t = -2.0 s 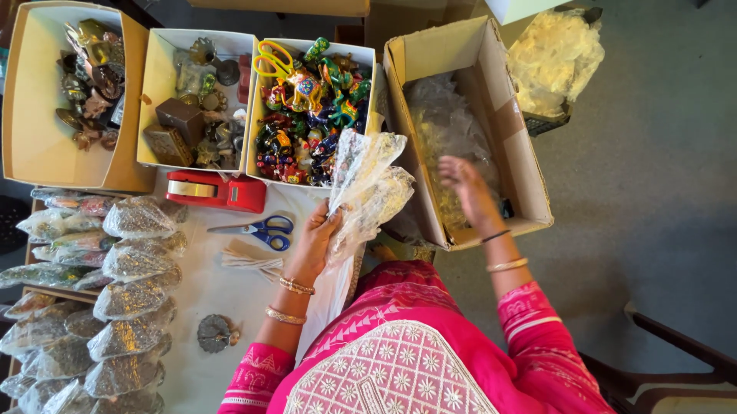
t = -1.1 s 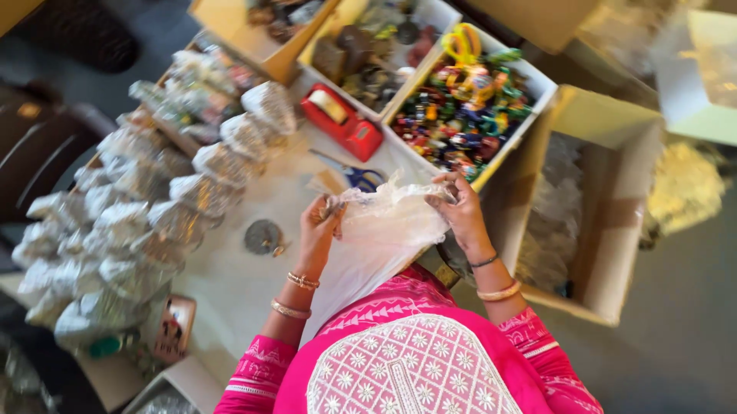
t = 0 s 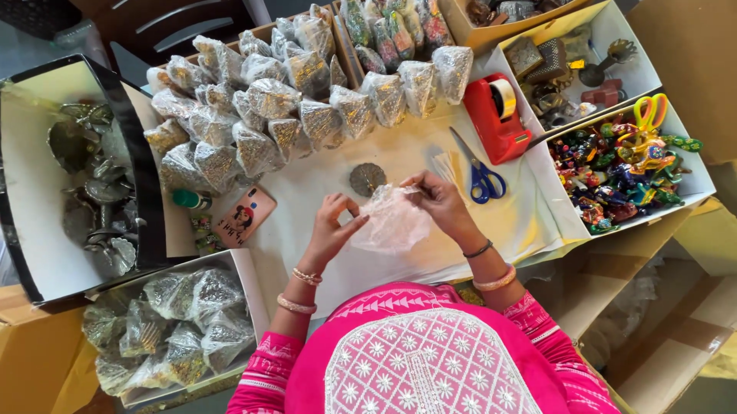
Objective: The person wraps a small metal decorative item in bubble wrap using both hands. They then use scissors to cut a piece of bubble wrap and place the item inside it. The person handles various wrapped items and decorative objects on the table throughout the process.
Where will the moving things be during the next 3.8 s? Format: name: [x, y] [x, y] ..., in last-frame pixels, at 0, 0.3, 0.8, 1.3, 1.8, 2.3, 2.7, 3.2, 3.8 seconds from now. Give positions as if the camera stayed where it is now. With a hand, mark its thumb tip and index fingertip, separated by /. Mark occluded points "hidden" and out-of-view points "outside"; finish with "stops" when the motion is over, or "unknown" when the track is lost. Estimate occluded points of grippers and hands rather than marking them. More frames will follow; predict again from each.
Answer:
clear bubble wrap sheet: [389, 219] [383, 213] [392, 204] [382, 216] [391, 197] [406, 195] [400, 199] [406, 184] [390, 199]
left hand: [366, 218]/[353, 214] [346, 203]/[339, 206] [380, 206]/[371, 200] [380, 196]/[364, 190] [374, 192]/[371, 182] [387, 191]/[385, 177] [385, 183]/[379, 178] [372, 164]/[367, 159] [360, 162]/[355, 160]
right hand: [408, 197]/[406, 186] [415, 175]/[414, 176] [409, 175]/[398, 177] [398, 191]/[393, 186] [433, 150]/[415, 151] [408, 175]/[407, 148] [401, 176]/[407, 171] [417, 159]/[416, 150] [405, 194]/[401, 192]

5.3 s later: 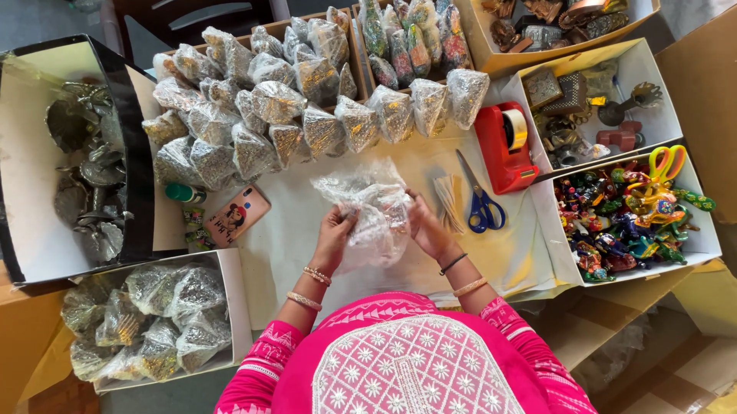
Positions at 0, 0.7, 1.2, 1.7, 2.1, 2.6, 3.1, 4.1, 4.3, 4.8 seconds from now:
clear bubble wrap sheet: [368, 213] [385, 234] [385, 224] [392, 222] [368, 220] [376, 233] [375, 216] [355, 225] [346, 233] [344, 218]
left hand: [356, 212]/[356, 210] [382, 224]/[383, 210] [358, 214]/[356, 213] [360, 214]/[357, 215] [365, 223]/[363, 215] [365, 210]/[361, 211] [369, 207]/[368, 211] [318, 193]/[318, 174] [314, 210]/[305, 194] [299, 184]/[277, 156]
right hand: [417, 205]/[406, 189] [381, 232]/[382, 197] [404, 199]/[418, 201] [414, 188]/[424, 197] [378, 228]/[370, 194] [375, 220]/[378, 210] [388, 233]/[382, 230] [404, 181]/[403, 184] [385, 207]/[385, 184] [399, 229]/[397, 212]

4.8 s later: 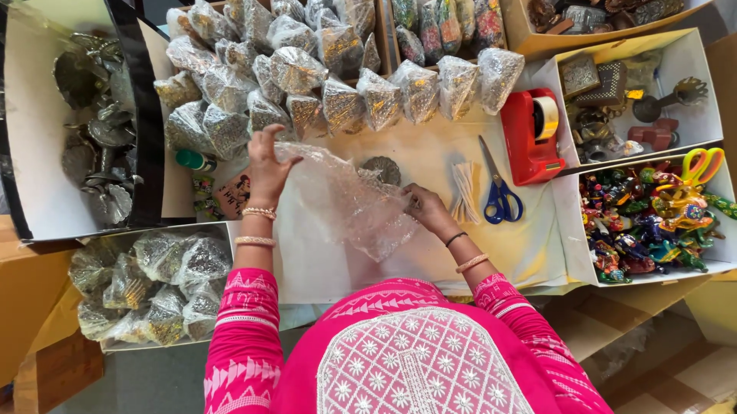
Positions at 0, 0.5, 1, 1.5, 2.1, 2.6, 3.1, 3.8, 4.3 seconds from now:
clear bubble wrap sheet: [349, 198] [355, 198] [343, 203] [341, 209] [344, 208] [331, 208] [329, 210] [323, 199] [274, 187]
blue-handled scissors: [497, 184] [497, 184] [490, 189] [465, 242] [439, 287] [435, 256] [430, 224] [446, 207] [436, 224]
left hand: [304, 159]/[282, 128] [367, 224]/[360, 193] [363, 227]/[355, 213] [379, 237]/[364, 204] [400, 255]/[379, 214] [367, 262]/[362, 251] [350, 249]/[349, 238] [295, 222]/[327, 213] [311, 182]/[316, 168]
right hand: [405, 211]/[404, 195] [470, 201]/[469, 190] [490, 213]/[505, 192] [470, 262]/[476, 239] [450, 308]/[446, 294] [445, 277]/[447, 259] [436, 244]/[445, 222] [451, 228]/[461, 206] [441, 249]/[446, 224]

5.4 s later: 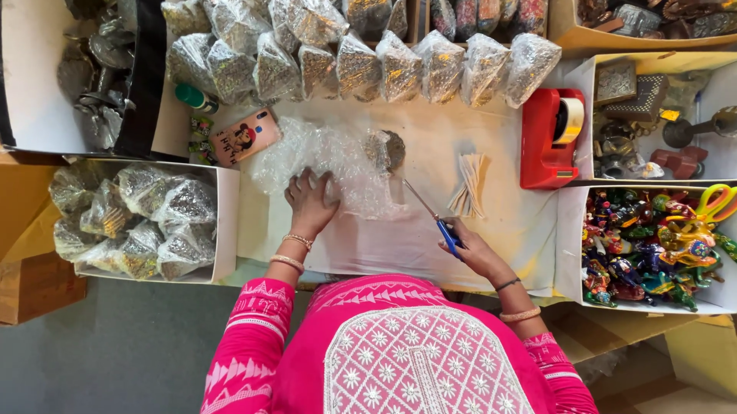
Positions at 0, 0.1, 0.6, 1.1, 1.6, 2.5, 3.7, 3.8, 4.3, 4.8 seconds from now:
clear bubble wrap sheet: [328, 164] [330, 162] [332, 164] [330, 165] [330, 165] [332, 164] [355, 192] stops
blue-handled scissors: [438, 220] [440, 220] [447, 250] [430, 227] [457, 242] [445, 231] [429, 244] [429, 246] stops
left hand: [338, 203]/[329, 172] [338, 199]/[327, 174] [344, 206]/[364, 196] [376, 229]/[376, 202] [386, 236]/[393, 217] [364, 230]/[373, 212] [403, 217]/[421, 189] [404, 218]/[421, 189] [403, 222]/[411, 181] [406, 221]/[410, 179]
right hand: [440, 243]/[444, 224] [441, 244]/[446, 223] [445, 275]/[452, 255] [431, 246]/[437, 228] [454, 261]/[458, 248] [443, 255]/[452, 235] [422, 260]/[427, 264] [421, 263]/[429, 265] stops

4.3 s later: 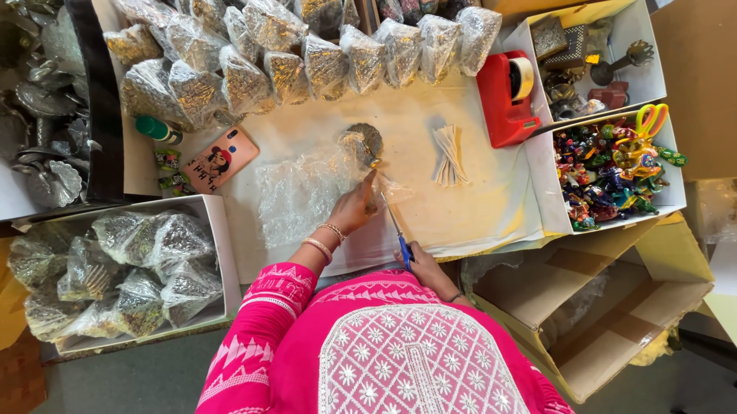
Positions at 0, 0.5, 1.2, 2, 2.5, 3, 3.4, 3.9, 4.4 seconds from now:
blue-handled scissors: [400, 233] [397, 230] [400, 234] [396, 223] [395, 218] [391, 211] [387, 207] [386, 204] [385, 201]
left hand: [373, 211]/[371, 169] [375, 209]/[370, 167] [375, 209]/[371, 166] [375, 210]/[365, 162] [375, 210]/[363, 179] [373, 212]/[368, 185] stops
right hand: [396, 253]/[406, 252] [393, 248]/[405, 252] [398, 252]/[404, 254] [393, 237]/[404, 245] [393, 232]/[401, 237] [390, 228]/[401, 233] [385, 225]/[398, 229] [382, 219]/[391, 218] [382, 217]/[394, 220]

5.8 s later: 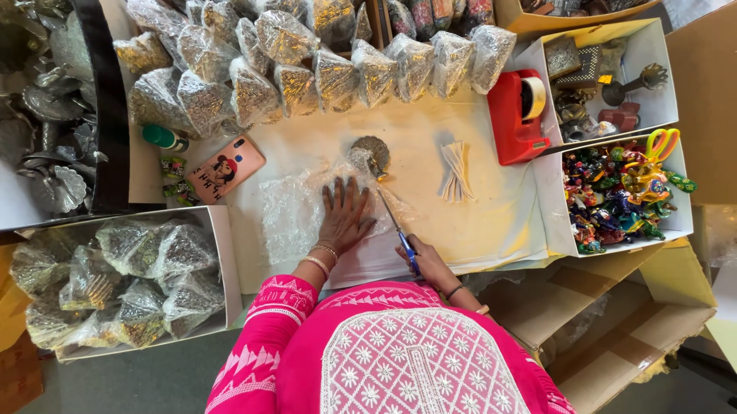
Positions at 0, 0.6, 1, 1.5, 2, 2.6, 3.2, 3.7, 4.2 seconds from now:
blue-handled scissors: [400, 231] [395, 222] [393, 219] [392, 213] [390, 212] [384, 203] [381, 195] [379, 188] [382, 184]
right hand: [396, 248]/[407, 253] [392, 239]/[401, 243] [389, 235]/[403, 233] [387, 230]/[404, 231] [385, 228]/[401, 229] [379, 219]/[393, 220] [375, 211]/[393, 210] [373, 203]/[392, 196] [376, 198]/[393, 193]

